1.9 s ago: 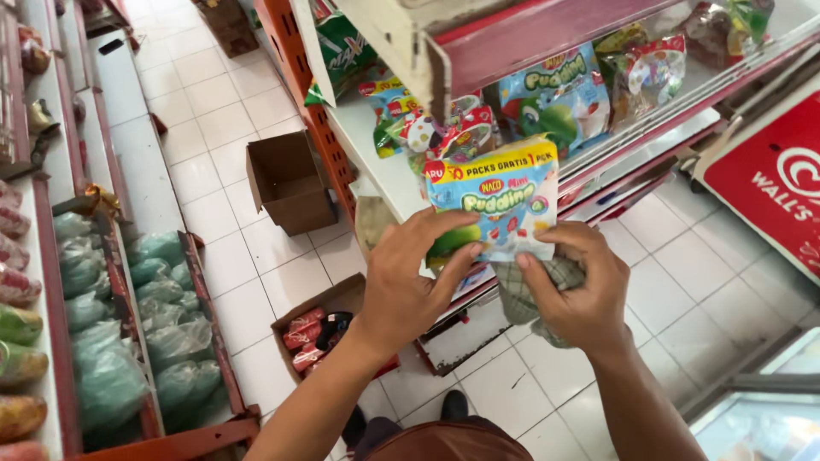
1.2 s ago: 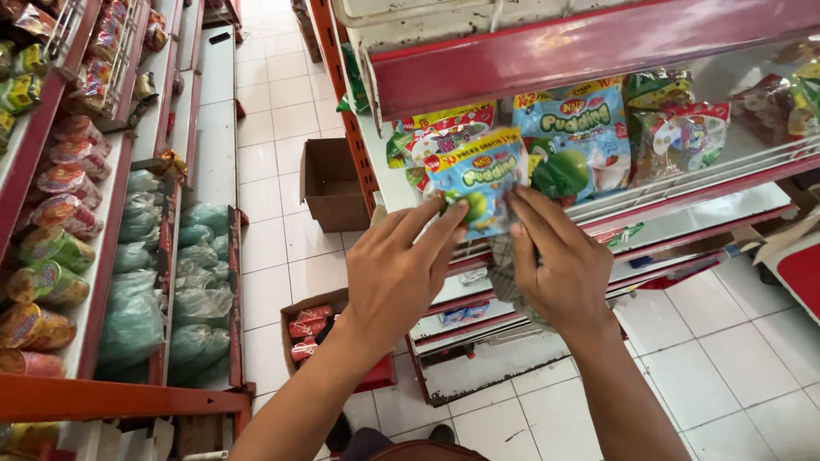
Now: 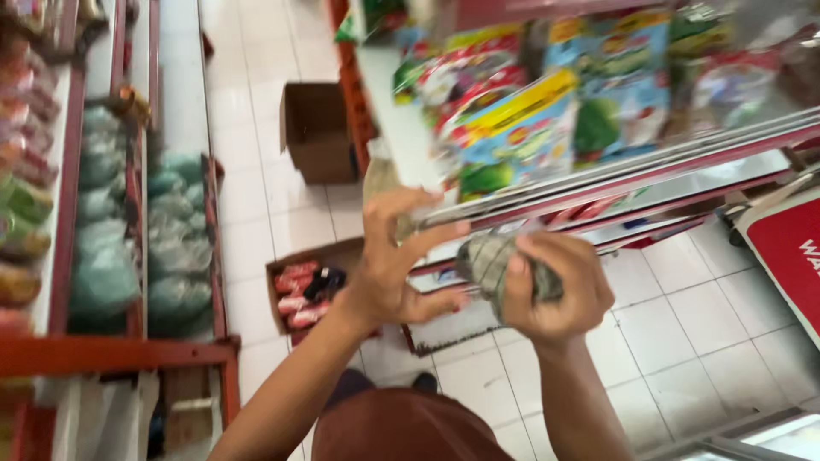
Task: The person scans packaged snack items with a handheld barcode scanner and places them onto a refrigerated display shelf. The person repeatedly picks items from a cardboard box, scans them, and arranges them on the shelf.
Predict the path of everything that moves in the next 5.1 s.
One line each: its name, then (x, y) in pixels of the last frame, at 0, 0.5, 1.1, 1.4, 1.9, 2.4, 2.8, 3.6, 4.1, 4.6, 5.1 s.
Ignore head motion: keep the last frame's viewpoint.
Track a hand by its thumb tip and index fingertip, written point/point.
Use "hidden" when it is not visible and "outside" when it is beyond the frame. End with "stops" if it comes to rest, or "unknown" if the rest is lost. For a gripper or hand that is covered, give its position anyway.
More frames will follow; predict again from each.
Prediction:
gray-green checked cloth: (502, 269) (371, 337) (379, 329) (373, 310) (356, 314) stops
tan cleaning cloth: (381, 182) (381, 182) (381, 182) (381, 182) (338, 160) (318, 170) (183, 155) (272, 371) outside outside outside
blue spray bottle: hidden (444, 189) (444, 189) (444, 189) (444, 189) (444, 189) (444, 189) (467, 378) (470, 404) (512, 408) (567, 372)
left hand: (469, 296)/(454, 230) (326, 323)/(323, 313) (316, 332)/(314, 321) (337, 280)/(336, 282) (399, 211)/(380, 189) (386, 206)/(378, 208) (298, 207)/(286, 198) (341, 317)/(361, 303) (486, 417)/(484, 368) (539, 423)/(543, 357) (596, 365)/(564, 320)
right hand: (517, 248)/(532, 236) (339, 325)/(343, 311) (338, 325)/(347, 311) (336, 287)/(341, 289) (360, 244)/(370, 229) (361, 243)/(371, 221) (311, 269)/(333, 229) (428, 402)/(461, 365) (527, 416)/(542, 384) (566, 359)/(592, 326) (613, 326)/(609, 293)

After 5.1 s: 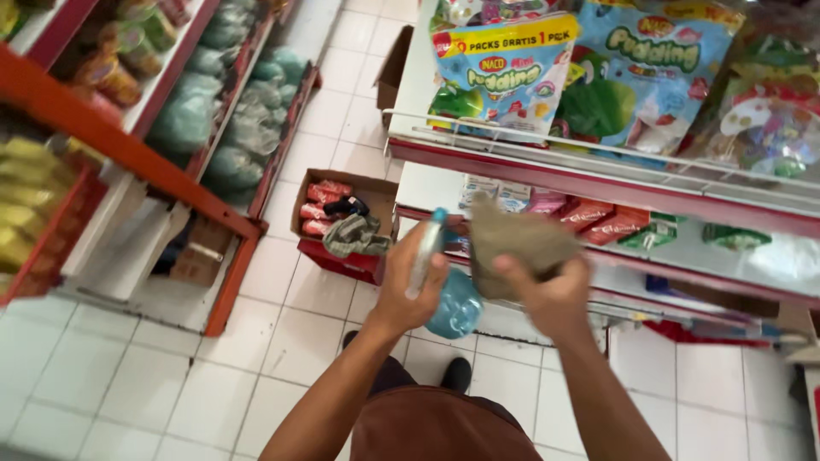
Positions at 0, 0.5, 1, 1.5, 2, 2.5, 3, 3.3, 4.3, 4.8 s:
tan cleaning cloth: (519, 250) (664, 232) (682, 218) (464, 164) (487, 148) (614, 185) (699, 202) (645, 197) outside outside
blue spray bottle: (448, 295) (480, 291) (493, 284) (412, 267) (432, 266) (478, 263) (534, 264) (563, 263) (629, 274) (640, 266)
left hand: (442, 256)/(449, 224) (485, 206)/(483, 214) (513, 217)/(508, 218) (385, 230)/(410, 216) (432, 244)/(444, 222) (488, 241)/(489, 219) (531, 247)/(532, 225) (553, 246)/(548, 223) (648, 251)/(637, 233) (644, 244)/(636, 219)
right hand: (502, 262)/(516, 235) (629, 210)/(636, 190) (661, 209)/(682, 194) (442, 194)/(422, 165) (462, 191)/(439, 167) (544, 197)/(577, 160) (610, 200)/(634, 174) (552, 216)/(560, 187) (653, 224)/(725, 201) (706, 246)/(759, 190)

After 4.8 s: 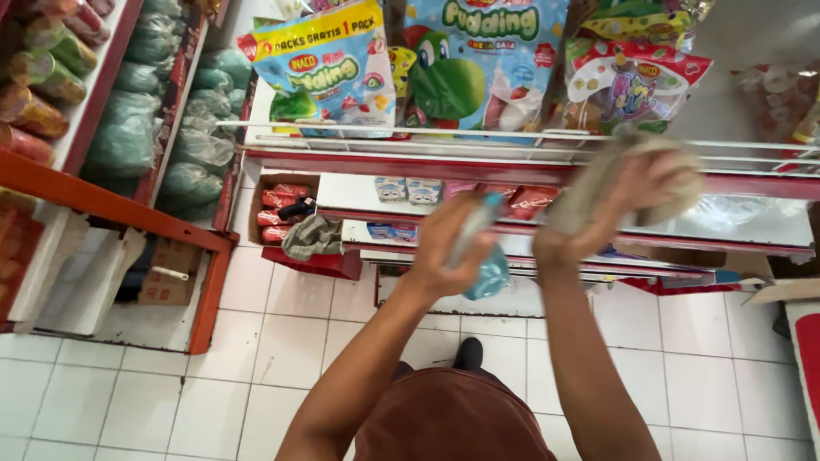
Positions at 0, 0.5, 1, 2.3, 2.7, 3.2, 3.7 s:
tan cleaning cloth: (628, 182) (700, 187) (661, 189) (666, 190) (683, 192) (658, 191) (802, 147)
blue spray bottle: (483, 260) (499, 265) (509, 264) (574, 267) (581, 268) (585, 281) (676, 268)
left hand: (497, 233)/(494, 204) (515, 257)/(508, 218) (540, 264)/(531, 226) (611, 272)/(599, 235) (614, 270)/(601, 231) (611, 270)/(597, 241) (726, 211)/(690, 173)
right hand: (572, 222)/(621, 153) (635, 201)/(718, 165) (594, 190)/(640, 158) (594, 213)/(626, 182) (613, 217)/(657, 173) (583, 217)/(598, 187) (750, 180)/(785, 168)

